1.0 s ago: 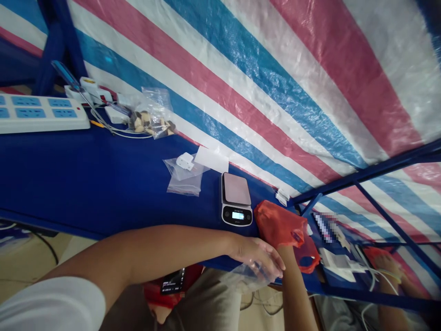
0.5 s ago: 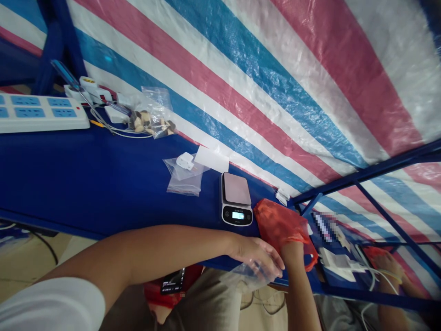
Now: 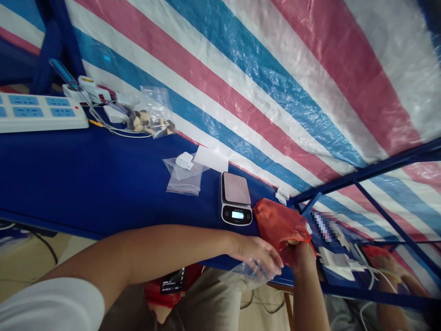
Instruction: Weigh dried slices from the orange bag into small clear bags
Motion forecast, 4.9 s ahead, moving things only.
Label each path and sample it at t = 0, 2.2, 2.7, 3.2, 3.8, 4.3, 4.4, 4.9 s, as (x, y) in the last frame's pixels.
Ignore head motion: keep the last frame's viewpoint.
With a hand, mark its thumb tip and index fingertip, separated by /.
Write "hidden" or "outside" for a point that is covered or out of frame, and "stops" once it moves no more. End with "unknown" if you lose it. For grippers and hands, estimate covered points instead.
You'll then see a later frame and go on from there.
small clear zip bag: (247, 274) (248, 275) (251, 276) (254, 276) (253, 271) (269, 254) (275, 252) (257, 194)
orange plastic bag: (283, 228) (297, 241) stops
left hand: (280, 278)/(280, 268) (269, 292)/(273, 273) (267, 295)/(281, 278) (267, 293)/(279, 272) (272, 268)/(281, 255) (277, 272)/(285, 265) (274, 267)/(280, 257) (252, 184)/(246, 175)
right hand: (292, 234)/(295, 229) (269, 244)/(271, 242) (275, 243)/(275, 244) (278, 248)/(278, 248) (289, 262)/(292, 253) (290, 255)/(292, 261) (295, 252)/(298, 256) (269, 210)/(265, 216)

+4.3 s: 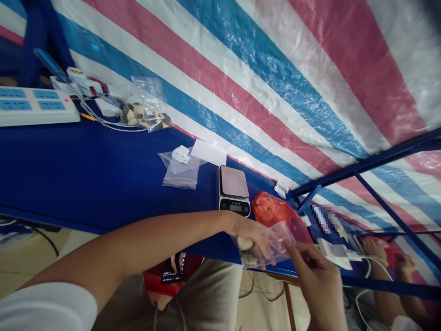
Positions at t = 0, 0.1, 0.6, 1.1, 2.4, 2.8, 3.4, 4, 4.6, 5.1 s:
small clear zip bag: (265, 246) (271, 243) (254, 187) (242, 186) stops
single dried slice: hidden hidden hidden hidden hidden hidden hidden (250, 235) (253, 227) (258, 217)
left hand: (273, 262)/(281, 256) (270, 257)/(277, 248) (249, 177)/(243, 168) (228, 159)/(223, 161) (227, 157)/(220, 173) (220, 161)/(223, 169) (225, 155)/(225, 155) (225, 159)/(226, 159) (225, 161)/(227, 161) (230, 166)/(233, 165)
right hand: (287, 246)/(289, 252) (292, 243)/(295, 247) (267, 202)/(262, 209) (258, 201)/(253, 208) (255, 223)/(258, 219) (255, 221)/(257, 218) (253, 222)/(254, 219) (252, 239)/(250, 232) (254, 231)/(255, 228) (258, 218)/(259, 219)

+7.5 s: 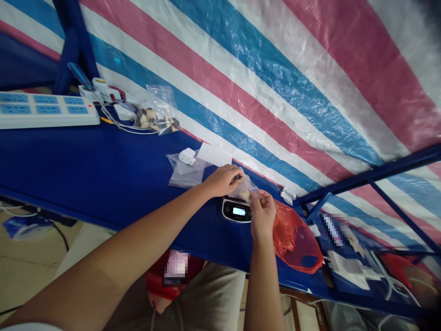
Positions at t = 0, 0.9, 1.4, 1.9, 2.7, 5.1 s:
small clear zip bag: (243, 188) (244, 176) (245, 186) (130, 124) stops
left hand: (238, 180)/(244, 179) (232, 169)/(235, 166) (234, 167)/(231, 170) (239, 169)/(224, 177) (234, 167)/(234, 168) (263, 189)/(268, 224)
right hand: (254, 193)/(258, 192) (260, 171)/(260, 170) (260, 205)/(263, 205) (258, 228)/(261, 249) (262, 227)/(259, 243) (264, 227)/(258, 224)

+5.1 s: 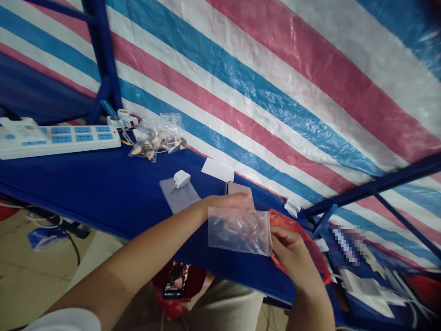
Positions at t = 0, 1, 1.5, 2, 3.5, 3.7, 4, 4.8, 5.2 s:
small clear zip bag: (239, 231) (250, 290) (256, 300) (241, 293) (240, 297) (244, 297) (243, 295) (243, 294) (245, 275)
orange plastic bag: (296, 234) (296, 234) (296, 234) (296, 234) (296, 234) (296, 234) (296, 234) (283, 237) (292, 248)
left hand: (258, 201)/(265, 235) (258, 305)/(275, 315) (261, 302)/(281, 302) unknown

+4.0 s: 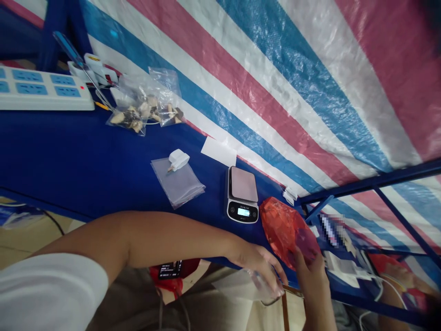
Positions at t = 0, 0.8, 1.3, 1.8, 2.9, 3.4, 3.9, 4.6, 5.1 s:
small clear zip bag: (245, 285) (245, 284) (249, 266) (255, 264) (254, 236) (258, 234) (258, 235) (256, 234) (255, 230)
orange plastic bag: (288, 231) (287, 228) (291, 236) (291, 236) (291, 236) (291, 236) (289, 235) (280, 225) (283, 225)
left hand: (278, 303)/(284, 288) (279, 301)/(285, 286) (281, 262)/(283, 256) (284, 251)/(285, 245) (265, 205)/(268, 200) (268, 203)/(270, 199) (269, 204)/(273, 201) (268, 206)/(272, 203) (266, 202)/(270, 198)
right hand: (294, 244)/(306, 246) (309, 241)/(314, 232) (304, 257)/(307, 257) (274, 311)/(264, 317) unknown

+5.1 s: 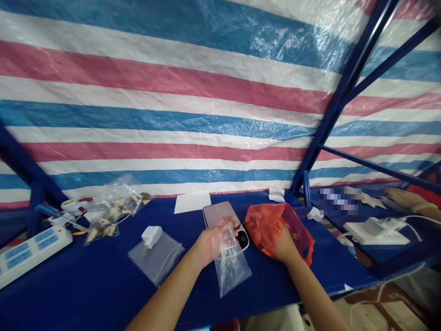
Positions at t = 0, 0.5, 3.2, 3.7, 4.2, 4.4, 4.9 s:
small clear zip bag: (230, 260) (227, 255) (223, 198) (223, 196) (216, 207) (218, 206) (221, 195)
orange plastic bag: (277, 232) (279, 231) hidden hidden (232, 190) stops
handful of dried slices: hidden hidden hidden (221, 188) (219, 205) stops
left hand: (224, 228)/(234, 220) (221, 224)/(228, 217) (240, 203)/(244, 190) (243, 203)/(246, 188) (227, 190)/(234, 182) (223, 185)/(233, 178) (226, 199)/(231, 185)
right hand: (264, 231)/(264, 221) (273, 228)/(272, 222) unknown

